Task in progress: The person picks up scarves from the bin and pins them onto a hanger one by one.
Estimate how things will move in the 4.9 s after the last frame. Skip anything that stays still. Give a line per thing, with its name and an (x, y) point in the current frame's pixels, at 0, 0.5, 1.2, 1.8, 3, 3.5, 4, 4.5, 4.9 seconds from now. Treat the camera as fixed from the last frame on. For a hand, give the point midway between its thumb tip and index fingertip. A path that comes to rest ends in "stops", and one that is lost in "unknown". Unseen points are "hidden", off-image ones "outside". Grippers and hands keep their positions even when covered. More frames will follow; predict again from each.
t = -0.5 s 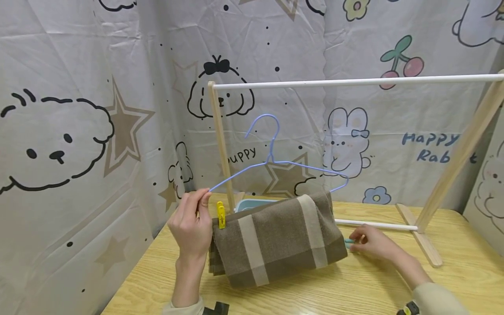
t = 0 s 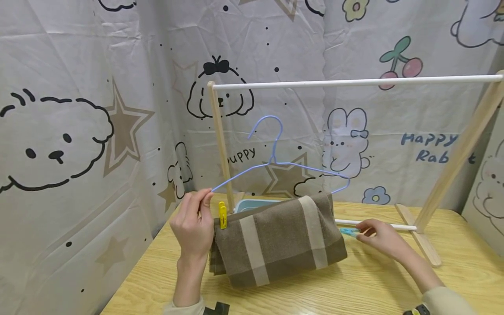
blue wire hanger: (273, 163) (274, 163) (277, 165) (281, 167) (287, 170) (288, 168) (288, 168) (292, 169) (305, 176)
brown plaid scarf: (279, 239) (279, 240) (281, 241) (283, 242) (285, 242) (292, 242) (292, 240) (300, 248) (309, 262)
yellow clothespin: (223, 215) (223, 216) (226, 216) (228, 216) (231, 215) (232, 217) (232, 217) (236, 218) (241, 222)
light blue clothespin: (350, 232) (354, 225) (364, 201) (350, 193) (335, 203) (341, 200) (342, 198) (353, 206) (367, 222)
left hand: (211, 191) (212, 191) (214, 192) (217, 192) (219, 196) (220, 195) (219, 195) (223, 196) (232, 196)
right hand: (352, 231) (358, 222) (367, 201) (355, 191) (334, 198) (340, 197) (355, 187) (361, 183) (376, 193)

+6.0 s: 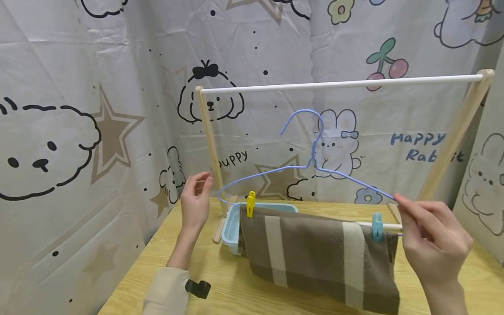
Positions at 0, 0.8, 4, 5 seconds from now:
blue wire hanger: (312, 167) (320, 165) (404, 108) hidden
brown plaid scarf: (318, 259) (323, 253) (404, 200) hidden
yellow clothespin: (250, 204) (257, 198) (347, 141) hidden
light blue clothespin: (377, 227) (383, 225) (457, 171) hidden
left hand: (212, 177) (224, 186) (225, 192) unknown
right hand: (395, 198) (401, 197) (472, 143) unknown

